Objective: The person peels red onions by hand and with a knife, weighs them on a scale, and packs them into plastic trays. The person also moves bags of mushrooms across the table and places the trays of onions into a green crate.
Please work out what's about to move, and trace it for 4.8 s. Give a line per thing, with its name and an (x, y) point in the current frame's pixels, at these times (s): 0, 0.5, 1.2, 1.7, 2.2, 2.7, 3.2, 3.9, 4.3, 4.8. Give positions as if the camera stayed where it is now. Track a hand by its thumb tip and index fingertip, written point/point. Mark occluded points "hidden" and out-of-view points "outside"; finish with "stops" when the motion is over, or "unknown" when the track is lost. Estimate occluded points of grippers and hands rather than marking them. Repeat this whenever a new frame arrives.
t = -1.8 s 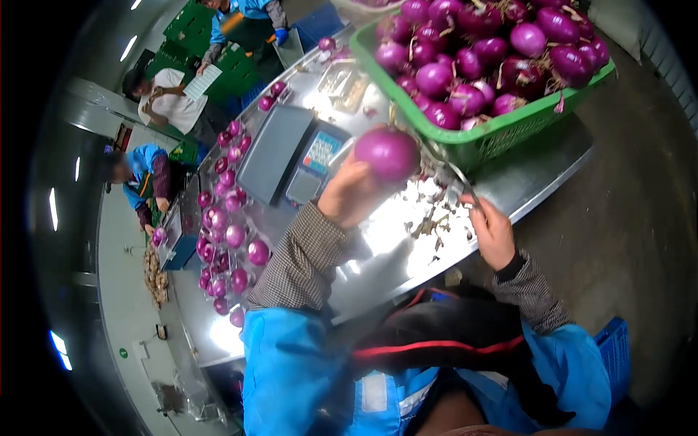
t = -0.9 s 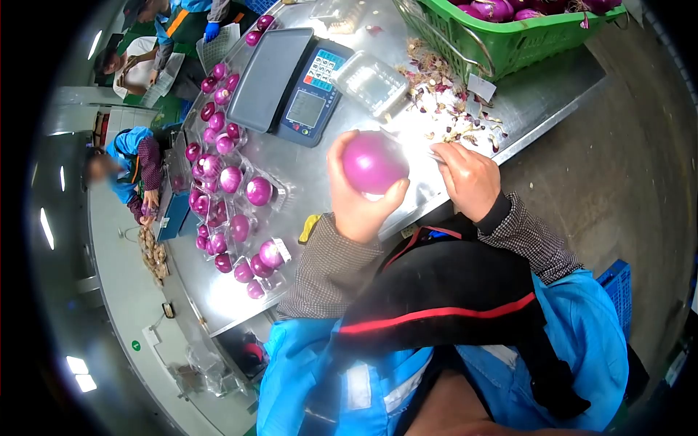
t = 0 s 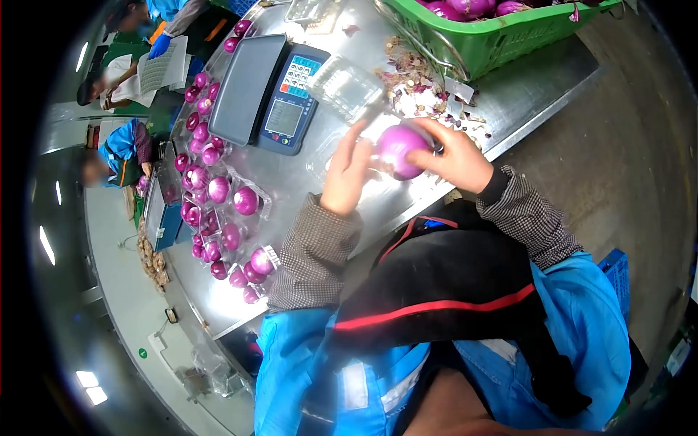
curved knife with wooden handle: (412, 162) (413, 155) (418, 152) (392, 177) (369, 208) (382, 175) (394, 146) (371, 147) (363, 147) (286, 192)
large red onion: (402, 150) (382, 164) (386, 177) (384, 187) (363, 194) (360, 196) (372, 166) (354, 200) (368, 198) (215, 255)
smaller red onion: hidden (343, 168) (343, 168) (343, 168) (343, 168) (343, 168) (343, 168) (343, 168) (352, 171) (200, 239)
clear plastic tray: (340, 167) (340, 167) (340, 167) (340, 167) (340, 167) (340, 167) (340, 167) (340, 167) (361, 188) (210, 248)
left hand: (374, 147)/(363, 126) (374, 165)/(374, 137) (369, 177)/(378, 151) (389, 191)/(389, 167) (371, 193)/(369, 177) (361, 199)/(357, 178) (364, 183)/(336, 149) (345, 219)/(336, 201) (351, 213)/(351, 210) (213, 269)/(217, 266)
right hand: (410, 150)/(409, 120) (428, 157)/(417, 139) (434, 155)/(419, 137) (406, 165)/(398, 155) (378, 190)/(368, 182) (378, 159)/(373, 148) (376, 161)/(369, 151) (340, 181)/(328, 162) (362, 166)/(362, 154) (281, 212)/(281, 202)

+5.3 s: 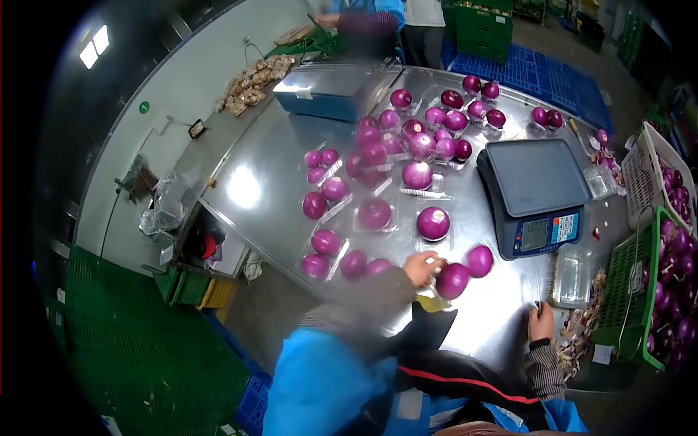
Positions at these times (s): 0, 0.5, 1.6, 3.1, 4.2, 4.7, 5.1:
large red onion: (452, 280) (488, 295) (488, 294) (488, 317) (474, 341) (469, 340) (477, 337)
smaller red onion: (479, 261) (511, 296) (510, 302) (507, 329) (499, 346) (494, 345) (503, 340)
clear plastic tray: (464, 274) (498, 298) (497, 300) (496, 327) (485, 348) (481, 347) (490, 341)
left hand: (440, 262)/(442, 262) (476, 265)/(470, 251) (473, 310)/(463, 297) (469, 297)/(473, 280) (497, 314)/(499, 292) (462, 326)/(465, 322) (471, 315)/(472, 318)
right hand: (533, 310)/(539, 303) (504, 328)/(509, 327) (491, 329)/(501, 328) (496, 355)/(499, 356) (541, 328)/(551, 315) (531, 333)/(531, 328) (537, 329)/(536, 327)

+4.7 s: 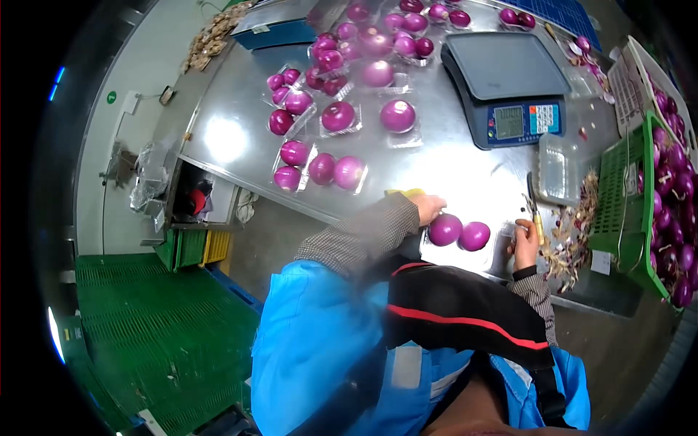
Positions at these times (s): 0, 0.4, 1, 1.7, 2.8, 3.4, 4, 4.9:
curved knife with wooden handle: (534, 209) (534, 209) (534, 209) (548, 218) (585, 293) (596, 282) (609, 266) (576, 262)
large red onion: (444, 229) (458, 230) (268, 112) (263, 149) hidden hidden (275, 158) (275, 158)
smaller red onion: (474, 235) (487, 233) (265, 90) (256, 140) hidden hidden (267, 147) (267, 147)
clear plastic tray: (459, 237) (472, 235) (267, 103) (257, 147) hidden hidden (271, 156) (271, 156)
dark red onion: hidden hidden hidden hidden hidden hidden (599, 225) (577, 265)
left hand: (436, 215)/(440, 211) (449, 207)/(452, 211) (268, 123)/(266, 125) (247, 130)/(238, 135) unknown
right hand: (518, 228)/(518, 223) (524, 224)/(523, 221) (481, 190)/(478, 190) (540, 226)/(544, 226) (576, 316)/(584, 309) (578, 317)/(582, 313) (606, 280)/(608, 267) (584, 277)/(591, 270)

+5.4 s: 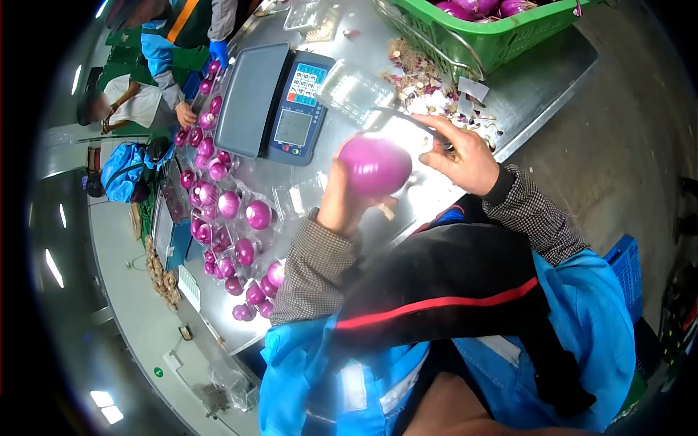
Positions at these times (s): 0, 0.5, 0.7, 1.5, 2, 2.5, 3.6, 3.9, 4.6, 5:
curved knife with wooden handle: (420, 126) (421, 130) (402, 158) (412, 148) (418, 140) (401, 121) (411, 148) (397, 162) (330, 191) (285, 176)
clear plastic tray: (302, 197) (302, 197) (302, 197) (302, 197) (302, 197) (302, 197) (302, 197) (302, 197) (300, 203) (287, 213)
dark red onion: (374, 165) (372, 155) (382, 169) (373, 154) (372, 150) (261, 117) (251, 119) (256, 161) (304, 207) (291, 220)
left hand: (333, 156)/(362, 139) (363, 164)/(368, 132) (364, 174)/(375, 142) (400, 173)/(346, 130) (396, 170)/(341, 126) (275, 120)/(240, 113) (259, 125)/(229, 114) (267, 170)/(236, 154) (284, 204)/(281, 193) (274, 222)/(273, 220)
right hand: (428, 157)/(419, 123) (429, 144)/(425, 131) (428, 152)/(413, 138) (425, 154)/(419, 133) (414, 142)/(405, 150) (398, 140)/(393, 131) (411, 170)/(411, 165) (399, 183)/(399, 180) (332, 205)/(335, 195) (287, 196)/(291, 187)

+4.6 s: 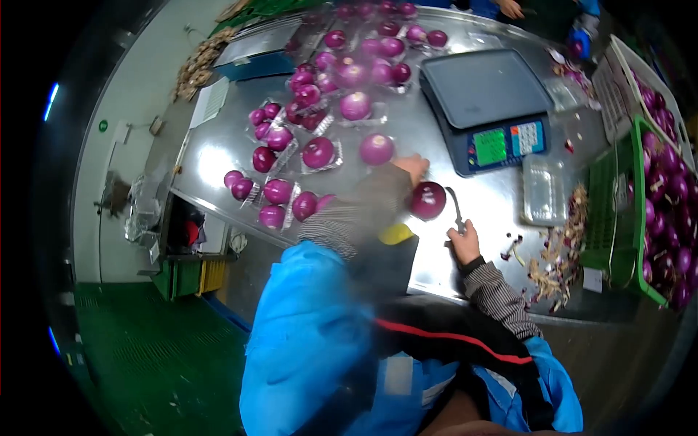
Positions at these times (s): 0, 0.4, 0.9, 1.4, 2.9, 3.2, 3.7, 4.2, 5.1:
curved knife with wooden handle: (458, 216) (488, 188) (439, 217) (429, 221) (408, 319) (417, 307) (447, 269) (497, 259) (539, 281)
clear plastic tray: (428, 193) (436, 198) (271, 115) (272, 115) hidden hidden hidden (285, 122) (285, 122)
dark red onion: (428, 199) (421, 202) (269, 114) (275, 113) (264, 121) stops
clear plastic tray: (544, 190) (544, 190) (544, 190) (544, 190) (544, 190) (544, 190) (544, 190) (544, 190) (575, 198)
left hand: (418, 178)/(423, 167) (400, 180)/(401, 178) (249, 130)/(249, 132) (266, 136)/(265, 136) (400, 344)/(402, 335) (413, 338)/(413, 331) (428, 313)/(430, 306) (468, 239)/(471, 233) (560, 219)/(553, 210)
right hand: (450, 228)/(454, 222) (470, 200)/(471, 194) (430, 227)/(428, 228) (422, 232)/(420, 233) (417, 329)/(415, 328) (425, 317)/(421, 316) (450, 281)/(451, 280) (494, 268)/(491, 264) (532, 288)/(529, 285)

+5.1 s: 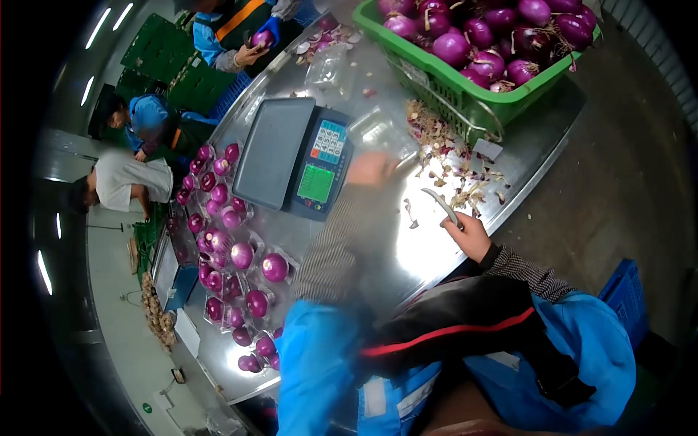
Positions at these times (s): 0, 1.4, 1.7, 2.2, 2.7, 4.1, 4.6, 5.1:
curved knife with wooden handle: (448, 211) (539, 170) (504, 169) (504, 180) (504, 190) (489, 213) (490, 200) (489, 202)
clear plastic tray: (382, 138) (407, 236) stops
red onion with long roots: hidden (485, 29) (445, 164) (440, 227) (473, 204) (463, 206) (450, 213) (393, 235)
left hand: (395, 163)/(381, 168) (503, 39)/(461, 4) (448, 165)/(427, 142) (458, 245)/(423, 196) (486, 233)/(463, 177) (476, 225)/(447, 178) (470, 233)/(430, 191) (398, 241)/(382, 210)
right hand: (448, 224)/(446, 223) (537, 182)/(531, 185) (512, 181)/(506, 167) (487, 191)/(482, 185) (501, 192)/(480, 205) (499, 217)/(496, 198) (490, 216)/(490, 193) (488, 213)/(485, 206)

